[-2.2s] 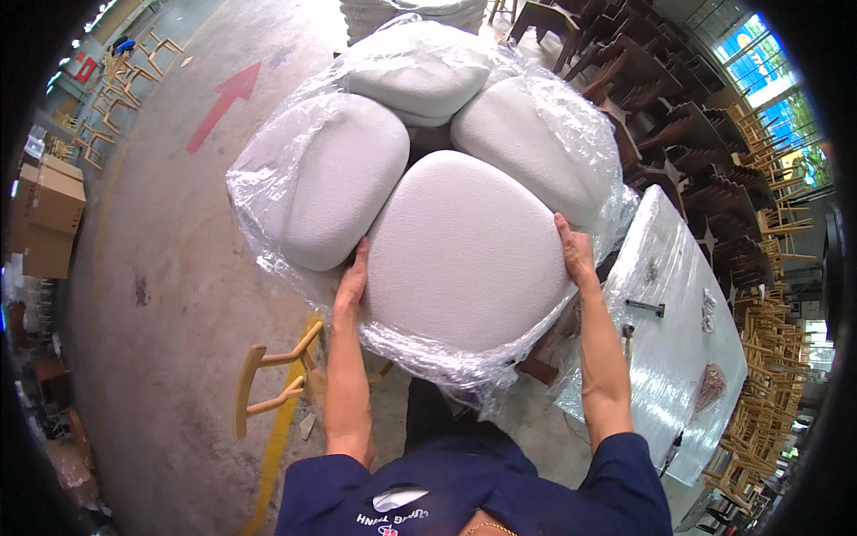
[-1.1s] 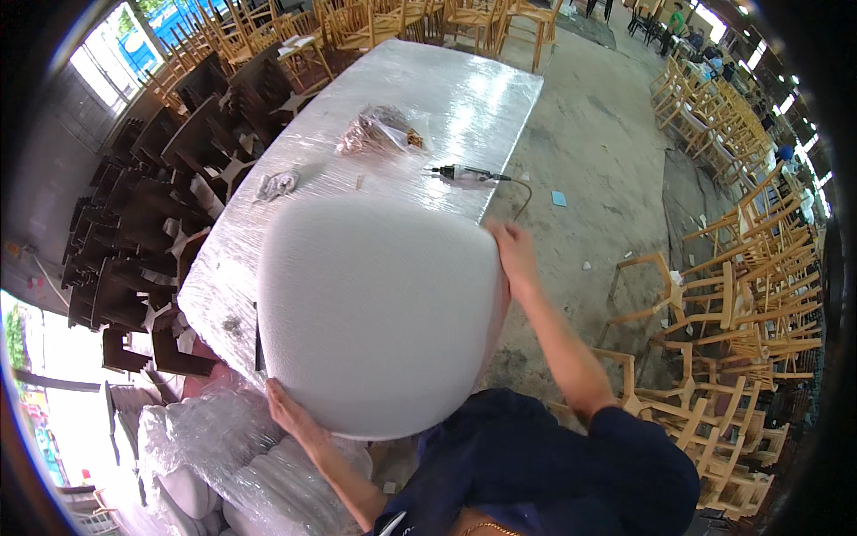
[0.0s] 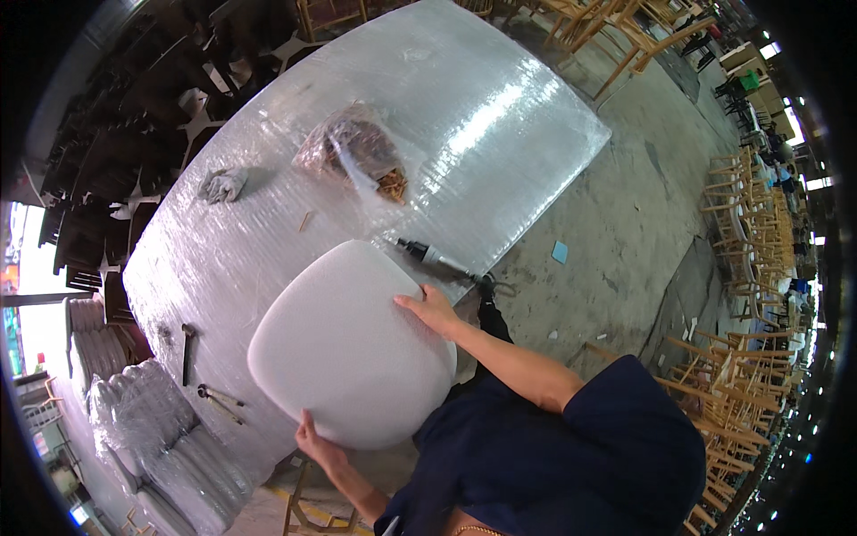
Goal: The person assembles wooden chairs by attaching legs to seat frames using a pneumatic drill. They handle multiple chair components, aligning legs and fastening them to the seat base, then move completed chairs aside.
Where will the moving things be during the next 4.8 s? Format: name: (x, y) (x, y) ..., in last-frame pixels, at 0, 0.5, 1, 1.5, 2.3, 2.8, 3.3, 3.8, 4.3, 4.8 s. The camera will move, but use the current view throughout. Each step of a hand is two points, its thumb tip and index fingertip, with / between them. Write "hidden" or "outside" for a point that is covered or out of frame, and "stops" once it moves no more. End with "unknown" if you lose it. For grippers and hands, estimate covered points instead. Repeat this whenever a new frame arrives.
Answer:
grey seat cushion with black underside: (352, 346) (522, 192) (526, 197) (525, 187) (517, 177) stops
left hand: (298, 404)/(301, 406) (544, 235)/(523, 218) (483, 268)/(457, 277) (459, 272)/(440, 277) (451, 460)/(450, 458) (485, 514)/(488, 509) (480, 509)/(482, 500) outside (523, 528)/(524, 526) (568, 533)/outside
right hand: (396, 295)/(410, 288) (577, 182)/(551, 188) (565, 174)/(561, 172) (568, 212)/(561, 215) (495, 329)/(485, 323) (389, 451)/(387, 443) (341, 509)/(340, 503) outside/(430, 530) (421, 527)/(419, 523) outside/(483, 527)

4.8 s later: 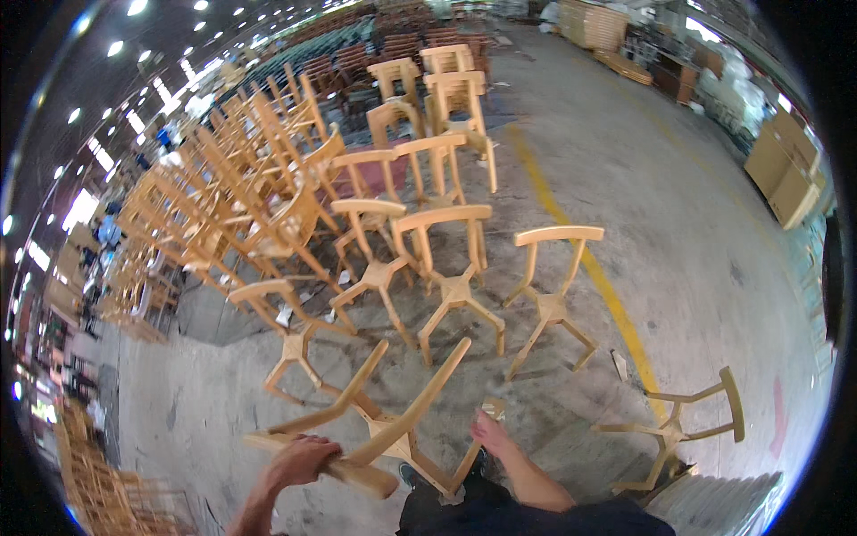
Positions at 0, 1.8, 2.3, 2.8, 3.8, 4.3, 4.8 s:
wooden chair frame: (392, 435) outside outside stops
wooden chair frame: (295, 346) (295, 346) (295, 346) (295, 346) (295, 346) (295, 350) (280, 368)
left hand: (321, 468)/(337, 457) outside outside outside (240, 394)/(240, 391) (269, 292)/(271, 275) (239, 347)/(250, 344)
right hand: (476, 405)/(474, 412) outside/(134, 533) outside outside (278, 529)/(280, 528) (256, 472)/(266, 475) (253, 470)/(252, 473)

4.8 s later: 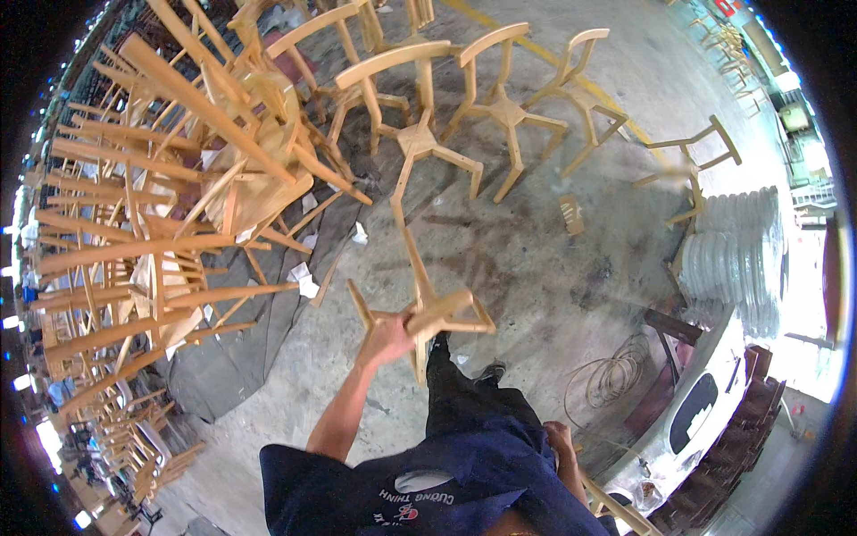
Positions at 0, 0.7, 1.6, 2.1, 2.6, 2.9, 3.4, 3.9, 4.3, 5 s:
wooden chair frame: (422, 315) (570, 382) (761, 385) (723, 431) (707, 427) (706, 411) stops
handful of brass screws: hidden hidden hidden hidden hidden hidden (654, 493) (692, 468) (695, 445) (679, 430)
left hand: (414, 333)/(415, 316) (520, 447)/(548, 425) (780, 298)/(780, 276) (749, 380)/(751, 376) (748, 389)/(748, 383) (710, 402)/(716, 383) (689, 422)/(689, 418) (698, 464)/(699, 462) (701, 440)/(698, 440) (717, 385)/(720, 382)
right hand: (544, 419)/(542, 423) (583, 296)/(563, 297) (777, 399)/(775, 404) (719, 449)/(718, 455) (654, 494)/(654, 494) (647, 483)/(651, 480) (655, 495)/(654, 494) (690, 472)/(691, 469) (694, 450)/(692, 445) (680, 433)/(679, 430)

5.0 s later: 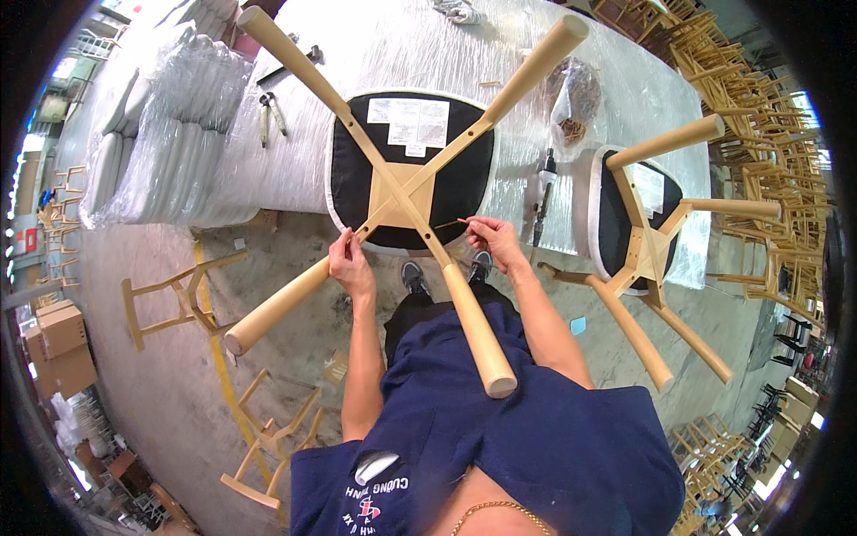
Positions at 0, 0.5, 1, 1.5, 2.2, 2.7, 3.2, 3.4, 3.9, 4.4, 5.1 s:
handful of brass screws: (463, 225) (447, 233) (445, 238) (443, 244) (503, 152) (470, 138) (486, 170) (511, 228) (552, 349) (642, 309) (620, 291)
left hand: (352, 232)/(343, 223) (368, 229)/(369, 213) (367, 232)/(356, 215) (385, 225)/(375, 212) (455, 203)/(457, 189) (360, 185)/(354, 177) (345, 117)/(344, 112) (340, 128)/(340, 124) (353, 124)/(342, 118) (549, 177)/(544, 168) (587, 201)/(584, 198)
right hand: (469, 220)/(463, 218) (439, 241)/(435, 240) (426, 241)/(429, 243) (433, 233)/(435, 235) (517, 133)/(496, 138) (461, 122)/(456, 128) (480, 143)/(480, 146) (511, 216)/(507, 216) (563, 333)/(558, 331) (648, 303)/(643, 300) (620, 292)/(620, 294)

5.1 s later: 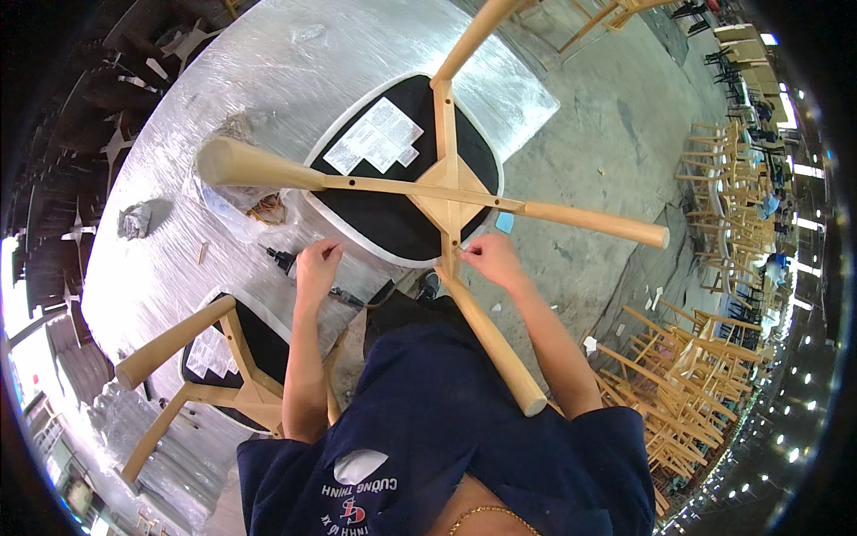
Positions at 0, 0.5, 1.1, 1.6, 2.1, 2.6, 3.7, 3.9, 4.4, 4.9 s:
handful of brass screws: (462, 249) (381, 182) hidden hidden hidden hidden hidden hidden hidden hidden
few brass screws: hidden hidden (278, 208) (268, 232) (264, 254) hidden hidden hidden hidden hidden
left hand: (339, 246)/(336, 241) (259, 222)/(256, 217) (286, 208)/(277, 197) (265, 232)/(269, 226) (266, 250)/(263, 246) (288, 257)/(286, 245) (440, 107)/(435, 105) (425, 114)/(422, 121) (412, 195)/(419, 227) (490, 209)/(481, 219)
right hand: (461, 252)/(465, 250) (376, 179)/(377, 179) (364, 184)/(369, 184) (343, 182)/(345, 175) (316, 266)/(316, 268) (318, 270)/(317, 268) (509, 212)/(502, 215) (488, 207)/(486, 213) (494, 252)/(496, 263) (523, 287)/(521, 295)

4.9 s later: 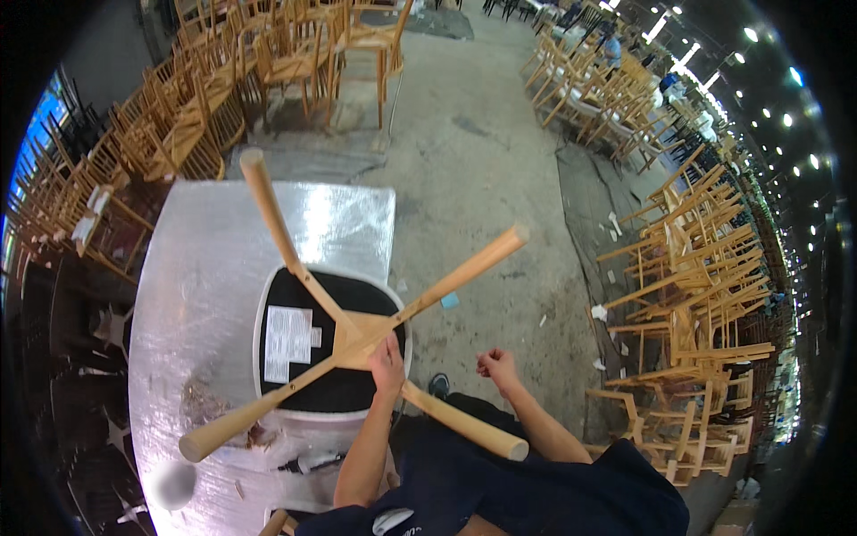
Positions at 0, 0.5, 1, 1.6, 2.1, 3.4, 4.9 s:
grey seat cushion with black underside: (331, 343) (331, 343) (331, 343) (331, 343) (324, 352) (328, 349) (328, 411)
left hand: (389, 331)/(393, 340) (369, 328)/(373, 345) (408, 347)/(399, 347) (378, 373)/(342, 373) (413, 376)/(359, 401) (404, 383)/(369, 392) outside
right hand: (475, 351)/(479, 357) (443, 318)/(447, 321) (478, 316)/(482, 320) (415, 306)/(391, 273) (397, 295)/(368, 290) (408, 314)/(366, 287) (382, 514)/(358, 519)

